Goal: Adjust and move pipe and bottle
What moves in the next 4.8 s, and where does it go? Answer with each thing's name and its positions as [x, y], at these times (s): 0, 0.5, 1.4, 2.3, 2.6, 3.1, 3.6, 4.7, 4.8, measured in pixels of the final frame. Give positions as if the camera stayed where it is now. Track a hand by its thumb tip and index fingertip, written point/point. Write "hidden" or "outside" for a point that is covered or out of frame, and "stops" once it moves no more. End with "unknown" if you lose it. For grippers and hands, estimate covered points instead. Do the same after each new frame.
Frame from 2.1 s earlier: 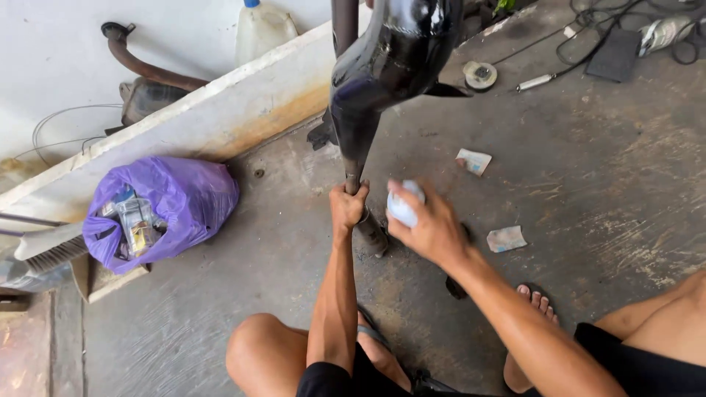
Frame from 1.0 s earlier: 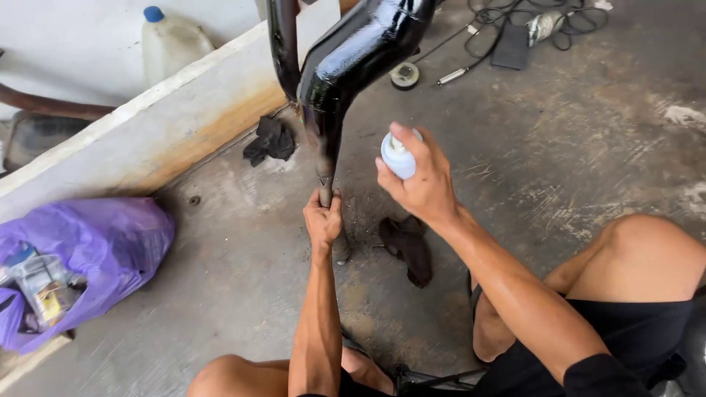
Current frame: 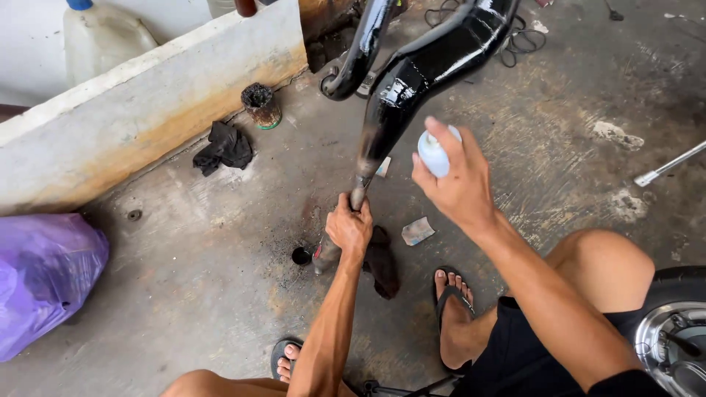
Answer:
black motorcycle exhaust pipe with silver muffler: [382, 129] [369, 121] [402, 130] [425, 148] [439, 148] [380, 122] [322, 157] [294, 174] [298, 179]
white spray paint can: [438, 151] [438, 129] [466, 147] [453, 184] [473, 169] [476, 138] [433, 175] [355, 192] [372, 183]
left hand: [363, 200]/[352, 200] [367, 194]/[355, 192] [390, 198]/[374, 194] [385, 223]/[373, 207] [390, 223]/[382, 204] [327, 202]/[322, 176] [233, 210]/[238, 194] [209, 202]/[210, 198] [210, 203]/[213, 197]
right hand: [416, 161]/[424, 127] [417, 142]/[419, 106] [447, 153]/[452, 119] [433, 184]/[442, 155] [452, 171]/[468, 141] [455, 144]/[476, 105] [413, 177]/[429, 136] [346, 206]/[347, 161] [359, 197]/[364, 153]

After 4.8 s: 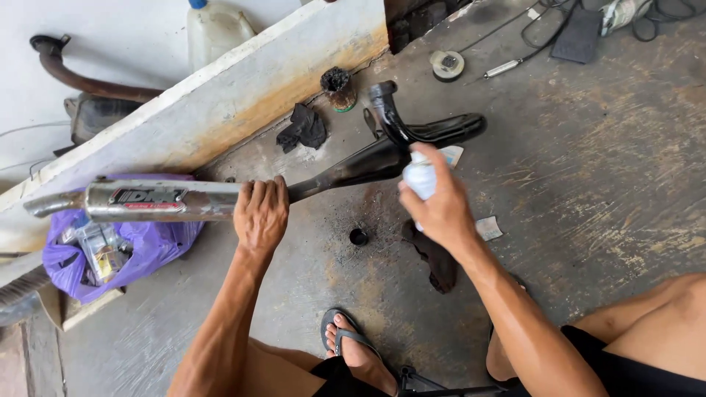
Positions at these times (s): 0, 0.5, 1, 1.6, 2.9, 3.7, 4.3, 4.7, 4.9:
black motorcycle exhaust pipe with silver muffler: [353, 169] [357, 167] [365, 162] [374, 151] [363, 130] [361, 121] [365, 117] stops
white spray paint can: [420, 181] [420, 199] [373, 218] [377, 227] [396, 209] [478, 166] [461, 155] [487, 153] [470, 169]
left hand: [275, 185]/[278, 180] [279, 182]/[281, 183] [284, 178]/[285, 190] [291, 181]/[293, 188] [314, 203]/[303, 198] [319, 203]/[308, 200] [319, 206]/[308, 202] [323, 211]/[310, 202] [323, 211]/[310, 201]
right hand: [406, 193]/[416, 151] [401, 206]/[417, 170] [361, 219]/[376, 185] [363, 229]/[377, 198] [384, 212]/[398, 186] [457, 162]/[482, 140] [447, 156]/[461, 133] [468, 151]/[491, 130] [450, 164]/[478, 138]

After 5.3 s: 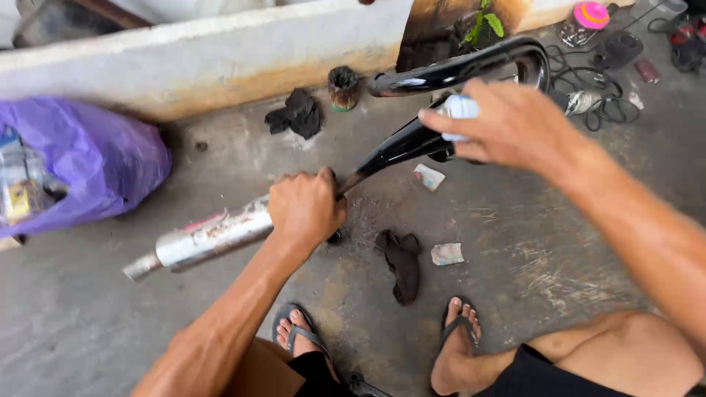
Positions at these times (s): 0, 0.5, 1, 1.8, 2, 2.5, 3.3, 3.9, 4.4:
black motorcycle exhaust pipe with silver muffler: [398, 147] [391, 108] [336, 55] [357, 68] [375, 71] [380, 75] [402, 123] [391, 126] [395, 137]
white spray paint can: [463, 115] [452, 232] [445, 156] [430, 129] [481, 133] [564, 104] [463, 151] [450, 143] [555, 108]
left hand: [338, 202]/[321, 192] [327, 183]/[324, 181] [330, 168]/[321, 182] [346, 181]/[331, 196] [360, 181]/[346, 195] [328, 178]/[320, 158] [322, 209]/[314, 186] [313, 212]/[304, 191] [310, 211]/[300, 201]
right hand: [456, 138]/[428, 113] [433, 227]/[465, 206] [423, 155]/[456, 118] [412, 131]/[443, 93] [452, 127]/[506, 101] [525, 113]/[564, 66] [439, 181]/[414, 147] [432, 165]/[411, 134] [510, 137]/[516, 85]

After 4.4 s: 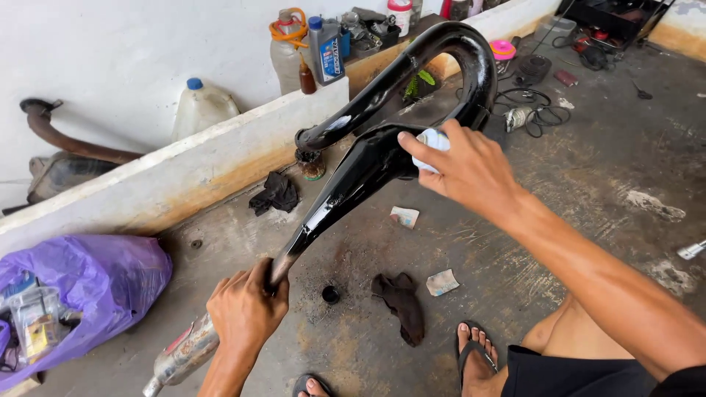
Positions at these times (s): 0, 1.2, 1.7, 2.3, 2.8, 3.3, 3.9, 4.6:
black motorcycle exhaust pipe with silver muffler: [336, 198] [324, 214] [324, 215] [318, 215] [335, 207] [321, 162] [309, 150] [326, 167]
white spray paint can: [432, 150] [470, 136] [503, 134] [514, 165] [492, 227] [426, 247] [412, 183] [436, 257]
left hand: [281, 276]/[272, 270] [274, 287]/[260, 276] [271, 284]/[258, 276] [263, 283]/[251, 271] [280, 277]/[269, 268] [314, 247]/[310, 262] [324, 249]/[324, 259] [329, 240]/[323, 255]
right hand: [414, 177]/[397, 143] [457, 146]/[447, 116] [481, 157]/[474, 120] [500, 170]/[496, 132] [479, 220]/[494, 182] [407, 251]/[428, 219] [389, 192]/[401, 162] [419, 254]/[443, 224]

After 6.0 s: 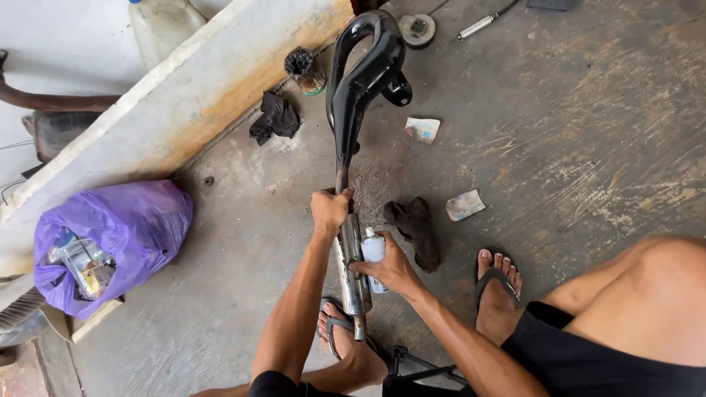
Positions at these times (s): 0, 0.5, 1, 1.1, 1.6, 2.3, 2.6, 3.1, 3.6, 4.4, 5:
black motorcycle exhaust pipe with silver muffler: [346, 132] [355, 134] [353, 139] [349, 137] [330, 153] [330, 146] [304, 105] [260, 66] [282, 90] [313, 80] [334, 72]
white spray paint can: [375, 261] [381, 250] [383, 251] [384, 248] [380, 250] [374, 201] [375, 213] [353, 180] [323, 259] [356, 185] [388, 239]
left hand: [350, 192]/[349, 203] [358, 191]/[357, 199] [359, 193]/[357, 200] [357, 195]/[357, 202] [370, 224]/[352, 226] [360, 230]/[347, 230] [331, 223]/[314, 216] [305, 223]/[284, 211] [305, 235]/[282, 219] [309, 236]/[277, 212] [342, 236]/[323, 223]
right hand: [348, 272]/[371, 244] [356, 251]/[374, 233] [359, 252]/[371, 233] [361, 251]/[373, 231] [356, 254]/[370, 234] [366, 208]/[352, 179] [369, 226]/[345, 198] [340, 211]/[316, 185] [324, 255]/[294, 244] [343, 204]/[316, 178] [370, 240]/[363, 218]

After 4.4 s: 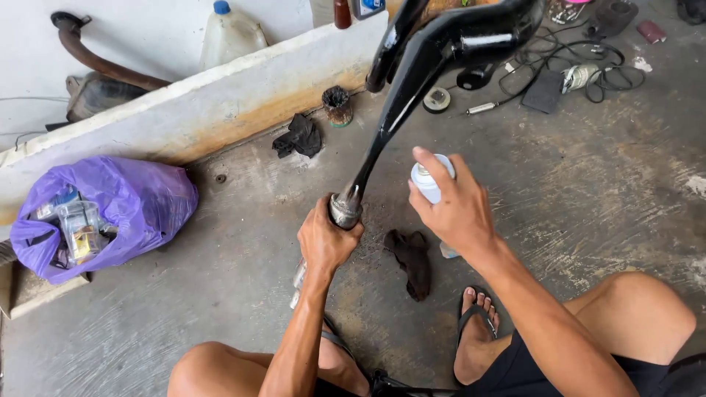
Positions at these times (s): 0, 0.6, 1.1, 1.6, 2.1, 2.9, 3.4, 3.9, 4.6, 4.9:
black motorcycle exhaust pipe with silver muffler: [399, 105] [418, 103] [425, 103] [442, 105] [453, 119] [441, 127] [431, 131] [435, 139] [447, 136] [448, 138]
white spray paint can: [432, 179] [449, 224] [472, 216] [455, 231] [534, 162] [481, 244] [468, 259] [470, 244] [485, 221] [523, 207]
left hand: [360, 225]/[335, 200] [391, 228]/[373, 216] [399, 234]/[385, 229] [410, 239]/[402, 236] [403, 250]/[402, 247] [389, 252]/[405, 246] [372, 251]/[406, 246] [370, 247]/[407, 245] [369, 252]/[412, 258] [366, 250]/[410, 257]
right hand: [411, 195]/[408, 166] [427, 227]/[437, 201] [442, 226]/[457, 204] [444, 231]/[449, 213] [494, 171]/[525, 143] [461, 237]/[496, 216] [440, 266]/[466, 236] [449, 250]/[465, 225] [462, 224]/[486, 202] [503, 199]/[540, 184]

